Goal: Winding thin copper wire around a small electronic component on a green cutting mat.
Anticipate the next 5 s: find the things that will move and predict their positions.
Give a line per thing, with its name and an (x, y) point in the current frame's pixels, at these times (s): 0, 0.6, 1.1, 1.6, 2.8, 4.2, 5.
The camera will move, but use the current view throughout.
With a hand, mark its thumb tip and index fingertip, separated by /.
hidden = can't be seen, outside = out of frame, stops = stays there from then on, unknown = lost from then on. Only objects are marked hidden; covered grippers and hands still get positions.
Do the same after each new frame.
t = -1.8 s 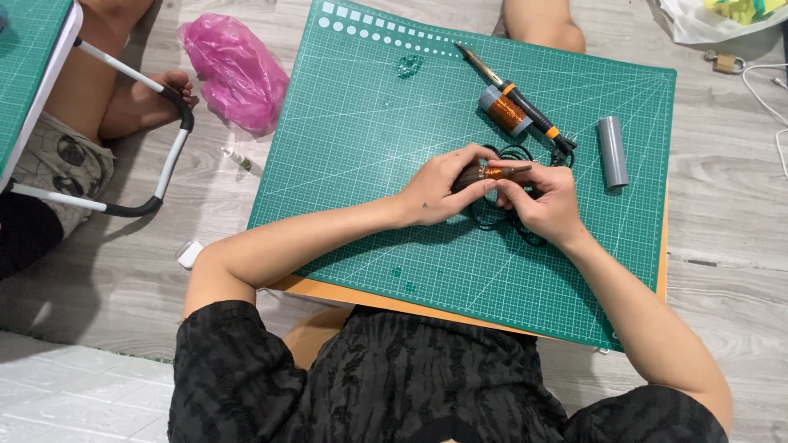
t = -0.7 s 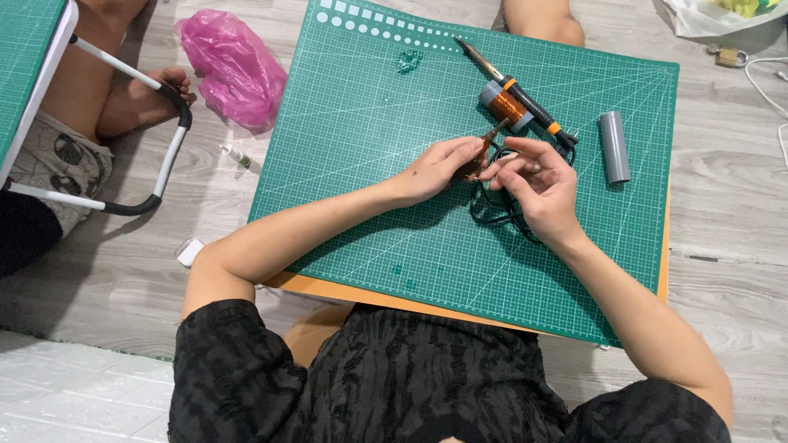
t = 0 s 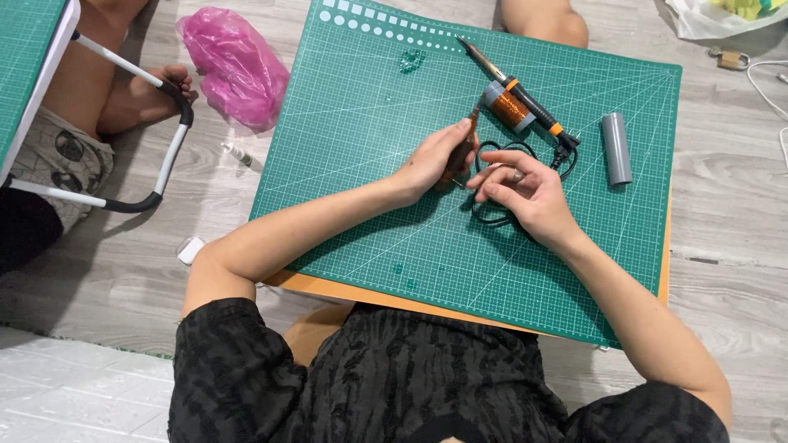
brown screwdriver wound with copper wire: (459, 153) (448, 145) (443, 142) (448, 146) (465, 158) (470, 156) (471, 175)
left hand: (464, 119)/(474, 154) (445, 107)/(464, 135) (436, 100)/(456, 128) (452, 104)/(465, 139) (475, 130)/(473, 166) (481, 143)/(477, 169) (493, 178)/(481, 179)
right hand: (488, 189)/(483, 156) (478, 202)/(467, 174) (479, 209)/(478, 218) (503, 194)/(499, 198) (562, 139)/(561, 141) (601, 177)/(604, 174) (525, 182)/(534, 166)

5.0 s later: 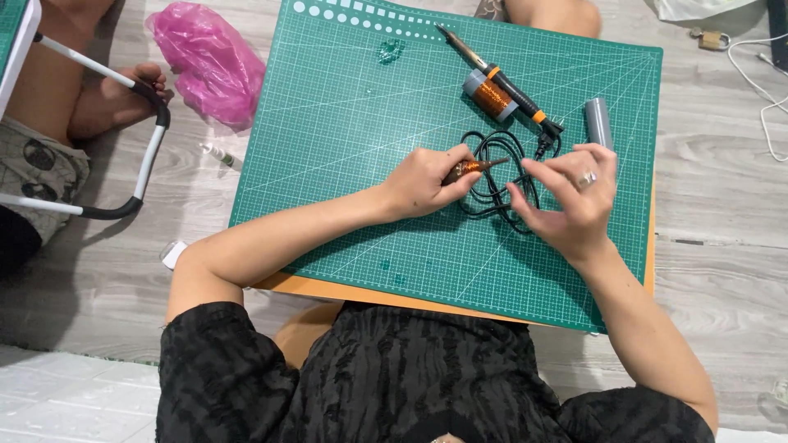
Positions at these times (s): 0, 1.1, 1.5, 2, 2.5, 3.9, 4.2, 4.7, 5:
brown screwdriver wound with copper wire: (457, 170) (462, 176) (465, 174) (463, 167) (462, 159) (472, 214) (475, 213) (466, 180) (458, 170)
left hand: (479, 173)/(467, 173) (483, 182)/(468, 171) (481, 176)/(494, 150) (479, 170)/(482, 155) (479, 163)/(478, 146) (483, 227)/(495, 199) (485, 221)/(495, 206) (478, 184)/(489, 167) (479, 177)/(482, 162)
right hand: (511, 176)/(520, 159) (513, 175)/(506, 177) (502, 176)/(495, 179) (494, 182)/(487, 178) (506, 184)/(480, 168) (509, 190)/(515, 186) (507, 198)/(512, 193) (490, 204)/(486, 203) (499, 189)/(498, 190)

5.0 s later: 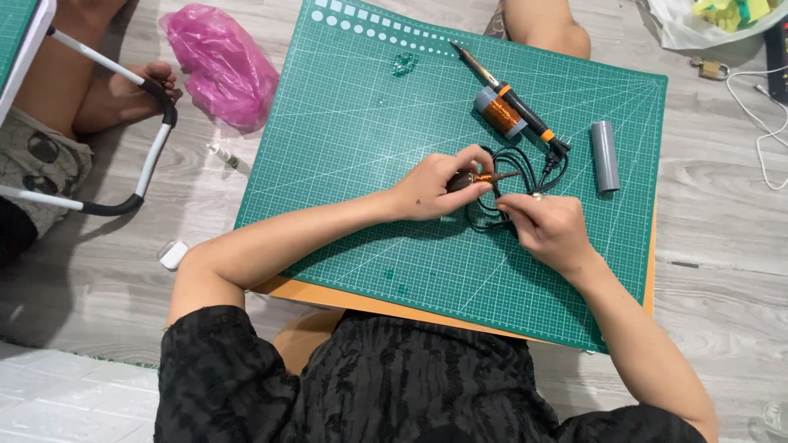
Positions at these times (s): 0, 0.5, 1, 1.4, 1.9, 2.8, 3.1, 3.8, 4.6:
brown screwdriver wound with copper wire: (467, 180) (473, 215) (473, 225) (476, 227) (480, 200) (475, 190) (475, 190) (466, 159) (467, 178)
left hand: (487, 187)/(490, 172) (486, 226)/(489, 209) (484, 236)/(488, 211) (484, 234)/(491, 216) (490, 212)/(501, 185) (490, 196)/(486, 189) (490, 198)/(488, 187) (482, 159)/(480, 167) (484, 181)/(487, 178)
right hand: (506, 200)/(505, 201) (501, 205)/(494, 207) (500, 211)/(501, 210) (500, 219)/(502, 221) (504, 207)/(501, 207) (508, 196)/(511, 199) (516, 198)/(518, 198) (502, 198)/(500, 206) (508, 198)/(496, 198)

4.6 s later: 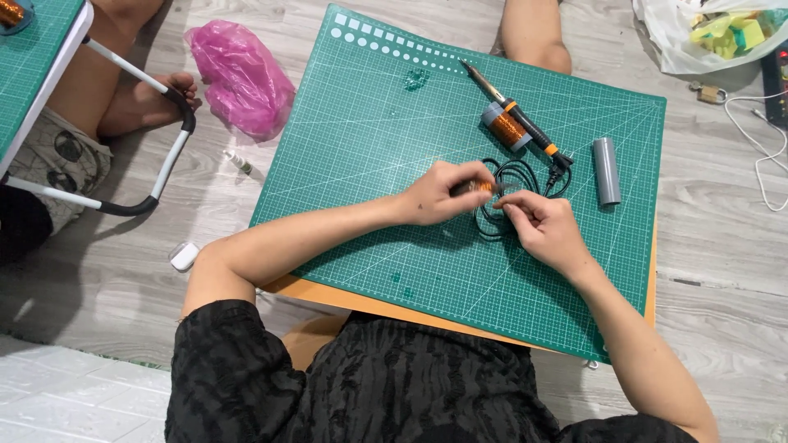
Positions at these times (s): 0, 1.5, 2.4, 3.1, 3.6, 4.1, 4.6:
brown screwdriver wound with copper wire: (472, 187) (478, 224) stops
left hand: (487, 190)/(491, 188) (492, 240)/(496, 226) (490, 240)/(493, 209) (494, 244)/(488, 229) (495, 242)/(491, 223) (497, 241)/(497, 221) (495, 242)/(491, 227)
right hand: (511, 207)/(499, 207) (510, 199)/(525, 213) (495, 209)/(531, 230) (491, 212)/(529, 223) (497, 214)/(534, 222) (504, 209)/(537, 218) (509, 216)/(524, 219)

